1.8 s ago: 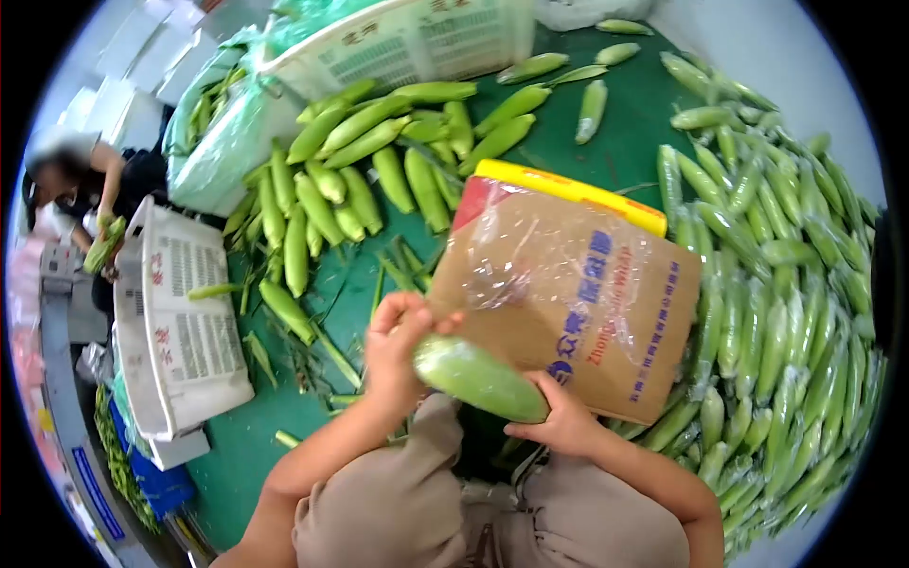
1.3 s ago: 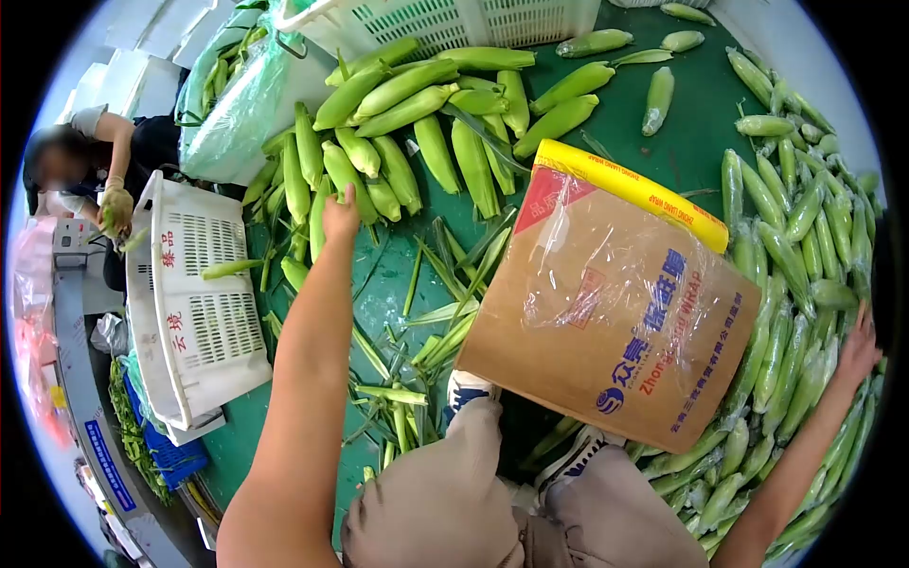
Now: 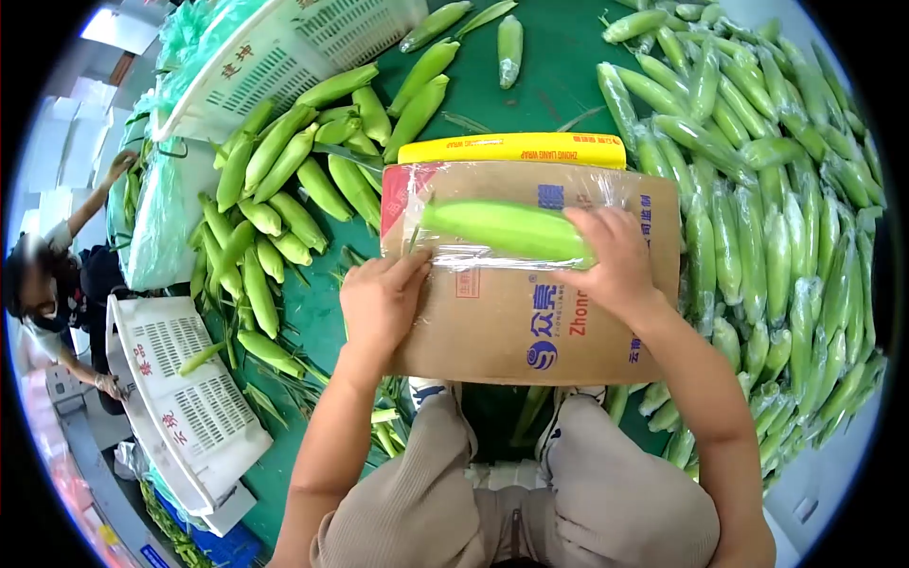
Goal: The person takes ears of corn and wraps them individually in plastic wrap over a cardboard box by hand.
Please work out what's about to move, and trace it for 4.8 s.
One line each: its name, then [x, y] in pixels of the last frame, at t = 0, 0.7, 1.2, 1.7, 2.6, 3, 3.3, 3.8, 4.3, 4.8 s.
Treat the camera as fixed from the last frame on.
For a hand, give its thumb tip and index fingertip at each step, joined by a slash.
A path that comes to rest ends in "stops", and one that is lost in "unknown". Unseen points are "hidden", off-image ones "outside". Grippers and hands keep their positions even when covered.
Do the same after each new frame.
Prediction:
green ear of corn: [508, 231] [520, 290] [520, 338] [511, 214] [476, 466] [443, 374] [762, 172] hidden hidden hidden
green ear of corn: hidden hidden hidden hidden hidden hidden [253, 276] [275, 260] [483, 203] [542, 213]
left hand: [422, 273]/[420, 256] [504, 288]/[491, 257] [519, 354]/[495, 313] [536, 230]/[544, 178] [450, 484]/[488, 424] [441, 343]/[428, 304] [368, 254]/[371, 244] [291, 259]/[263, 275] [423, 240]/[426, 178] [524, 248]/[533, 169]
right hand: [558, 270]/[566, 213] [546, 318]/[561, 260] [548, 357]/[544, 305] [551, 250]/[555, 193] [522, 483]/[501, 426] [468, 428]/[467, 330] [757, 187]/[741, 171] [693, 231]/[695, 206] [629, 280]/[623, 253] [556, 256]/[571, 197]

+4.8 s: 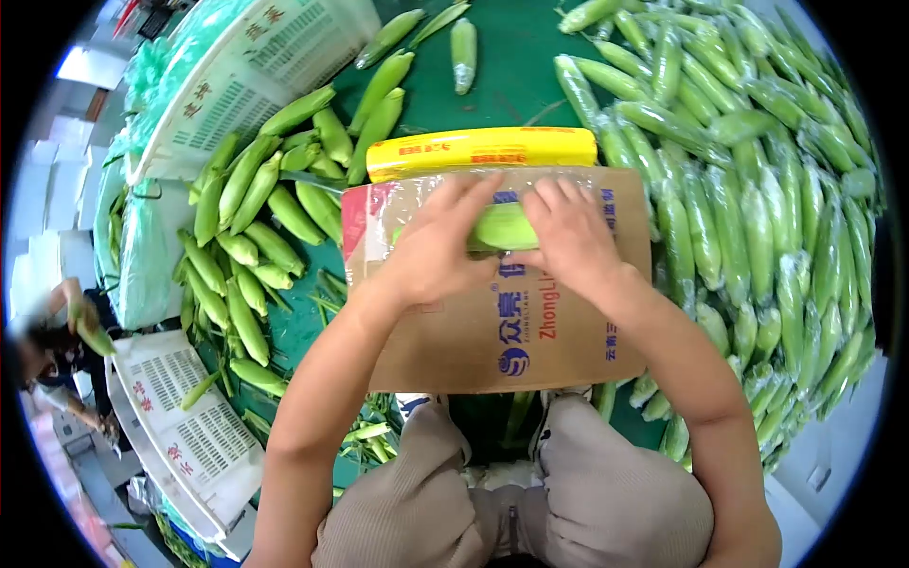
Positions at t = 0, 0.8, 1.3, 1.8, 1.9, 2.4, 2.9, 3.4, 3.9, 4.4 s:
green ear of corn: [483, 229] [487, 323] [460, 212] [511, 432] [494, 491] [425, 397] [831, 98] hidden hidden hidden
green ear of corn: hidden hidden hidden [339, 369] [339, 369] [339, 343] [339, 331] [370, 247] [514, 256] [465, 240]
left hand: [479, 261]/[478, 182] [480, 337]/[464, 285] [472, 234]/[490, 184] [482, 451]/[489, 421] [467, 495]/[493, 469] [358, 365]/[349, 334] [343, 347]/[323, 328] [363, 308]/[327, 261] [478, 287]/[495, 228] [395, 308]/[371, 263]
right hand: [516, 264]/[525, 203] [511, 325]/[508, 269] [501, 246]/[507, 199] [479, 304]/[451, 266] [483, 327]/[455, 286] [472, 438]/[453, 378] [793, 92]/[811, 100] [592, 317]/[565, 276] [601, 273]/[606, 260] [516, 268]/[530, 223]

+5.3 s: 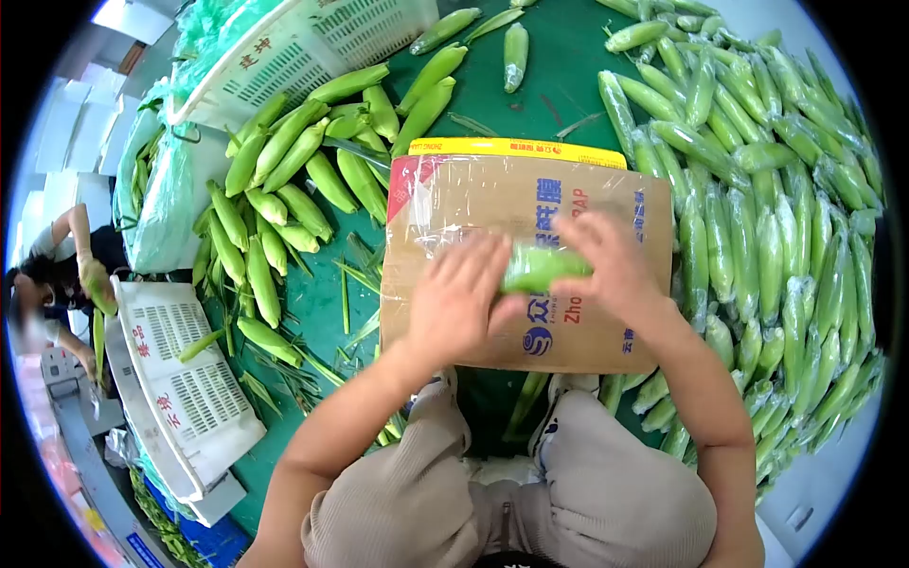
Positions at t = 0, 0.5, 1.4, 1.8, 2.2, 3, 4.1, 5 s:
green ear of corn: [523, 267] [514, 234] [461, 421] [477, 319] [704, 122] hidden [750, 110] [750, 110]
green ear of corn: hidden hidden [294, 265] [294, 265] [294, 265] [519, 215] [526, 237] [512, 272]
left hand: [518, 292]/[504, 244] [510, 238]/[542, 194] [426, 438]/[452, 377] [515, 457]/[497, 429] [362, 268]/[341, 252] [457, 246]/[478, 185] [352, 249]/[352, 243] [509, 286]/[494, 239]
right hand: [554, 286]/[564, 222] [544, 247]/[559, 223] [527, 454]/[496, 409] [600, 260]/[553, 247] [728, 193]/[701, 176] [610, 289]/[591, 263] [569, 280]/[567, 224] [544, 277]/[536, 229]

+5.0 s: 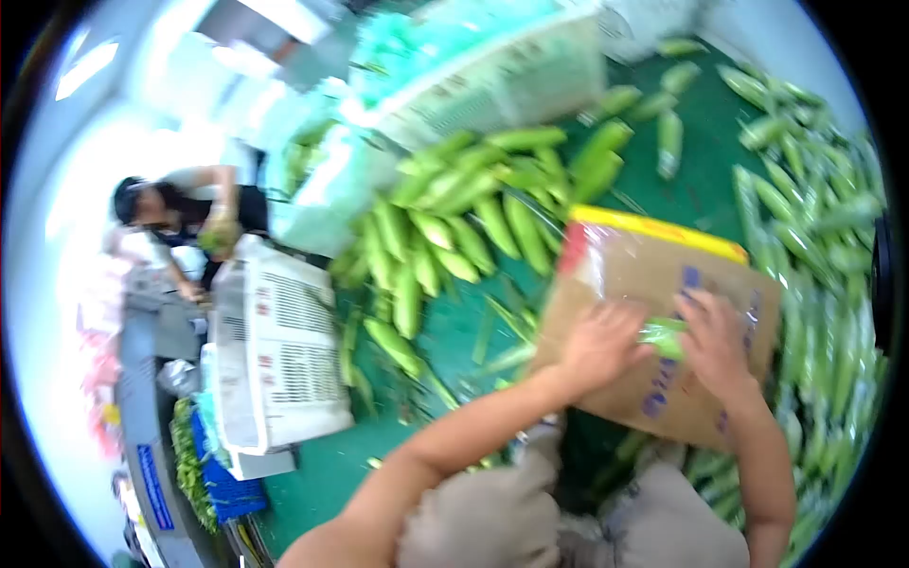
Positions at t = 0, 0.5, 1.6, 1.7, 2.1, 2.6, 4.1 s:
green ear of corn: [653, 337] [658, 266] [613, 403] [624, 376] [759, 318] hidden hidden
green ear of corn: hidden hidden [531, 324] [531, 324] [531, 324] [483, 318] [656, 361]
left hand: [646, 349]/[645, 307] [674, 286]/[691, 256] [559, 386]/[556, 360] [548, 353]/[540, 338] [605, 369]/[618, 329] [473, 343]/[465, 315] [611, 361]/[622, 337]
right hand: [674, 347]/[678, 305] [672, 306]/[677, 257] [616, 447]/[615, 399] [661, 392]/[647, 353] [792, 286]/[769, 277] [763, 354]/[770, 316] [671, 395]/[682, 344]

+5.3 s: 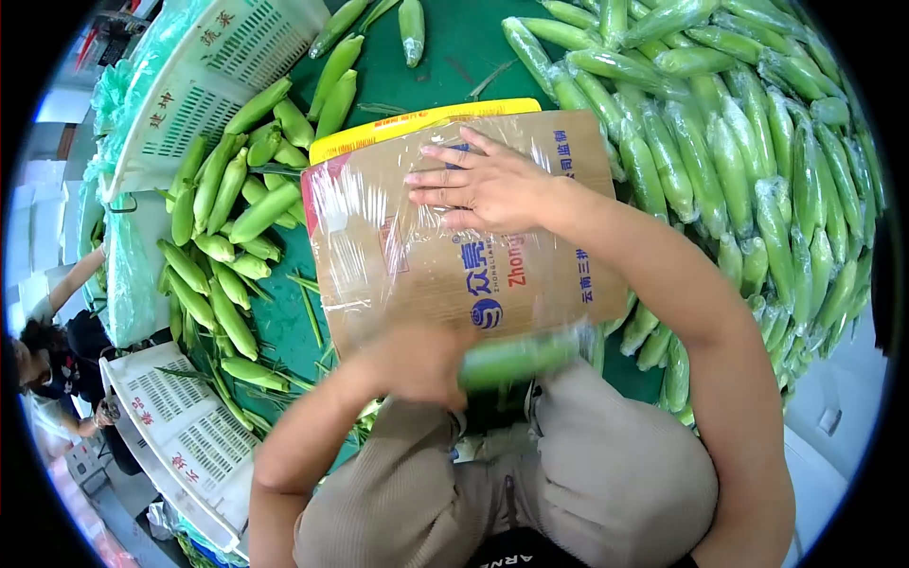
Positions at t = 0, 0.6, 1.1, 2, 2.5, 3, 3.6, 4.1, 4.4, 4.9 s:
green ear of corn: [500, 362] [376, 334] [629, 22] hidden hidden hidden hidden hidden hidden hidden
green ear of corn: [264, 212] [264, 212] [264, 212] [436, 183] [428, 169] [407, 152] [405, 167] [468, 212] [470, 288] [424, 418]
left hand: [458, 396]/[466, 351] [304, 328]/[320, 272] [279, 278]/[268, 254] [363, 230]/[366, 170] [410, 195]/[405, 130] [316, 228]/[320, 207] [391, 124]/[366, 100] [426, 224]/[438, 195] [443, 322]/[456, 283] [410, 447]/[436, 376]
right hand: [447, 224]/[414, 198] [443, 403]/[417, 315] [647, 98]/[635, 101] [555, 212]/[541, 205] [460, 183]/[455, 129] [457, 185]/[455, 130] [440, 186]/[427, 108] [444, 169]/[455, 147] [442, 211]/[409, 189] [495, 439]/[462, 373]

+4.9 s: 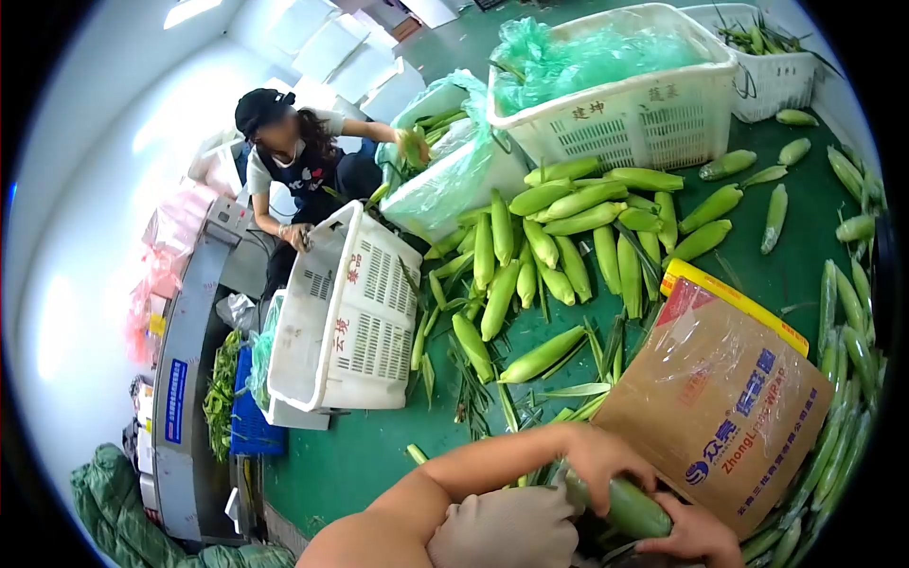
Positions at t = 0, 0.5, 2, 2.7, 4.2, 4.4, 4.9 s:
green ear of corn: [622, 504] [690, 461] hidden hidden hidden hidden hidden
green ear of corn: [543, 355] [543, 355] [638, 280] [720, 347] [728, 435] [663, 508] [643, 452]
left hand: [591, 513]/[649, 486] [671, 455]/[679, 421] [637, 339]/[634, 293] [725, 362]/[728, 306] [717, 435]/[739, 409] [646, 510]/[671, 482] [651, 425]/[656, 391]
right hand: [637, 551]/[656, 497] [769, 432]/[742, 418] [766, 468]/[782, 426] [748, 385]/[771, 352] [738, 391]/[733, 359] [723, 406]/[724, 370] [649, 513]/[669, 461]

